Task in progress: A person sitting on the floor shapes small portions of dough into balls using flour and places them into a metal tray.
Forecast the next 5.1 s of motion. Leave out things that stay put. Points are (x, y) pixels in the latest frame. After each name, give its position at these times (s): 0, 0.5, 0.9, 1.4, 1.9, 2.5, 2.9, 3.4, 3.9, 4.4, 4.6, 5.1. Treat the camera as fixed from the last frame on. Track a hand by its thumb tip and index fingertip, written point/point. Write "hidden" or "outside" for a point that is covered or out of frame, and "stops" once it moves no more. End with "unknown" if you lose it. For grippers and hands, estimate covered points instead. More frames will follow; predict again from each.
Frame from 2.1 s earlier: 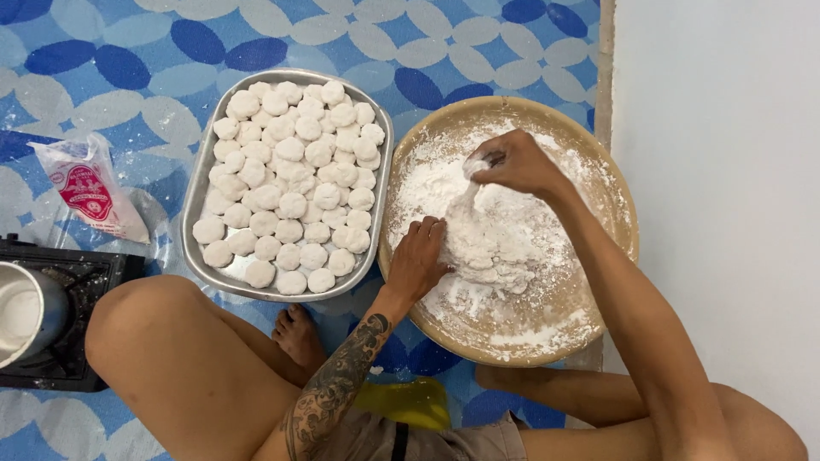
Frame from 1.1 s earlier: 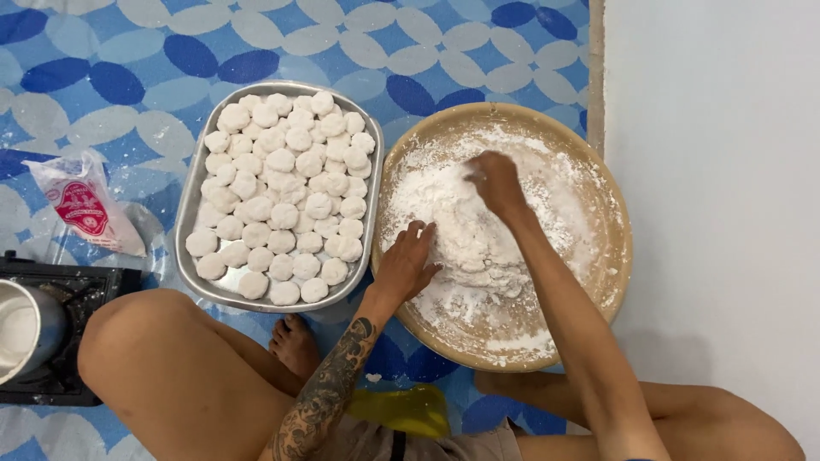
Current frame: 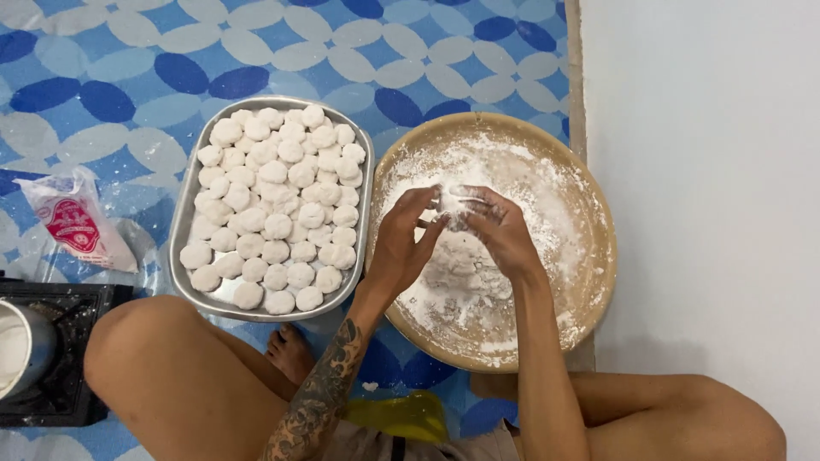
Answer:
small white dough piece: (450, 204) (451, 218) (449, 214) (459, 214) (464, 214) (463, 219) (460, 221) (460, 221) (444, 219) (452, 218) stops
left hand: (445, 216)/(444, 189) (450, 224)/(446, 210) (436, 221)/(440, 201) (447, 221)/(449, 205) (457, 228)/(457, 208) (458, 239)/(460, 219) (455, 233)/(451, 214) (451, 233)/(443, 231) (447, 222)/(426, 220) (442, 230)/(444, 194) (448, 231)/(452, 204) (450, 224)/(444, 205)
right hand: (466, 216)/(462, 192) (451, 242)/(451, 214) (452, 238)/(458, 197) (464, 229)/(474, 208) (464, 225)/(474, 210) (472, 222)/(469, 214) (471, 228)/(472, 215) (480, 226)/(482, 211) (464, 229)/(458, 219) (458, 229)/(463, 205) (463, 224)/(471, 211) (455, 226)/(459, 214)

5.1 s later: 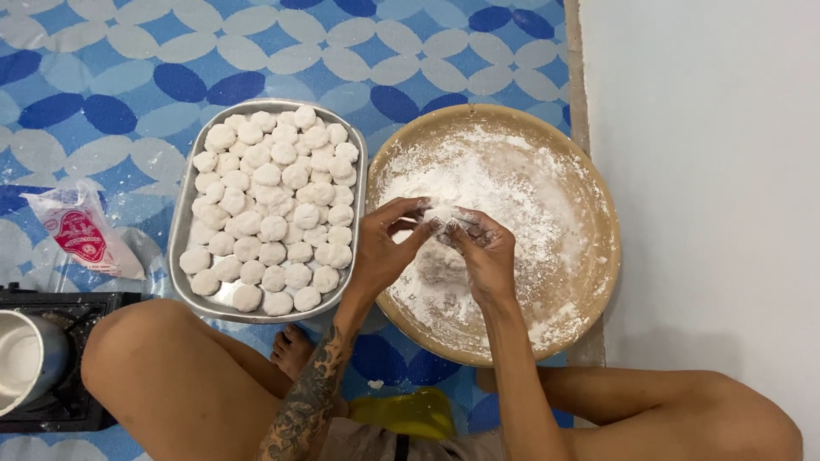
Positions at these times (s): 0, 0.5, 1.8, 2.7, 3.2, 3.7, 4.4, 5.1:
left hand: (440, 224)/(433, 205) (429, 224)/(442, 209) (426, 237)/(437, 216) (436, 224)/(434, 207) (432, 225)/(433, 210) (442, 234)/(446, 221) (436, 236)/(438, 213) (435, 238)/(433, 207)

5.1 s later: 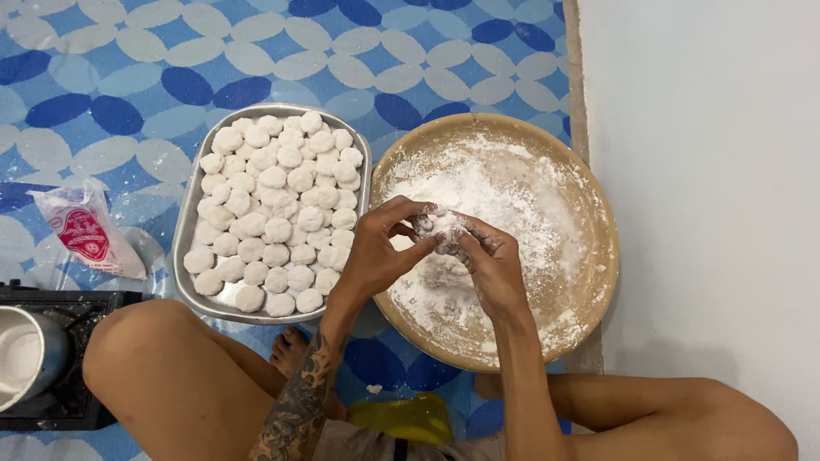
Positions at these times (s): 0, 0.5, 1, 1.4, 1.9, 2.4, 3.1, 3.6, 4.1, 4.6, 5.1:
small white dough piece: (442, 225) (437, 225) (452, 219) (449, 228) (460, 221) (453, 222) (460, 220) (464, 220) (444, 231) stops
left hand: (438, 239)/(437, 208) (430, 233)/(437, 209) (439, 231)/(443, 206) (444, 236)/(436, 222) (437, 242)/(452, 217) (441, 238)/(444, 209) (437, 237)/(447, 213) (448, 235)/(433, 197) (436, 239)/(446, 222) (440, 245)/(446, 217) (437, 240)/(436, 220)
right hand: (459, 239)/(450, 219) (437, 248)/(439, 216) (462, 236)/(463, 217) (448, 246)/(448, 221) (473, 237)/(468, 214) (469, 235)/(468, 216) (475, 237)/(466, 212) (484, 230)/(478, 209) (451, 245)/(445, 224) (460, 243)/(465, 226) (469, 236)/(455, 222)

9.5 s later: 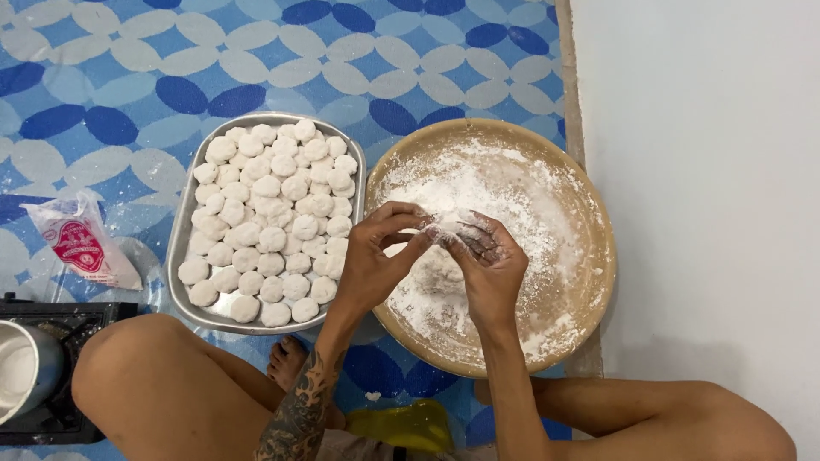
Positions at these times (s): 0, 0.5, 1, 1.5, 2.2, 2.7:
right hand: (443, 242)/(461, 217) (450, 239)/(465, 228) (455, 232)/(460, 221) (444, 251)/(458, 235) (443, 242)/(459, 226) (452, 240)/(467, 216)

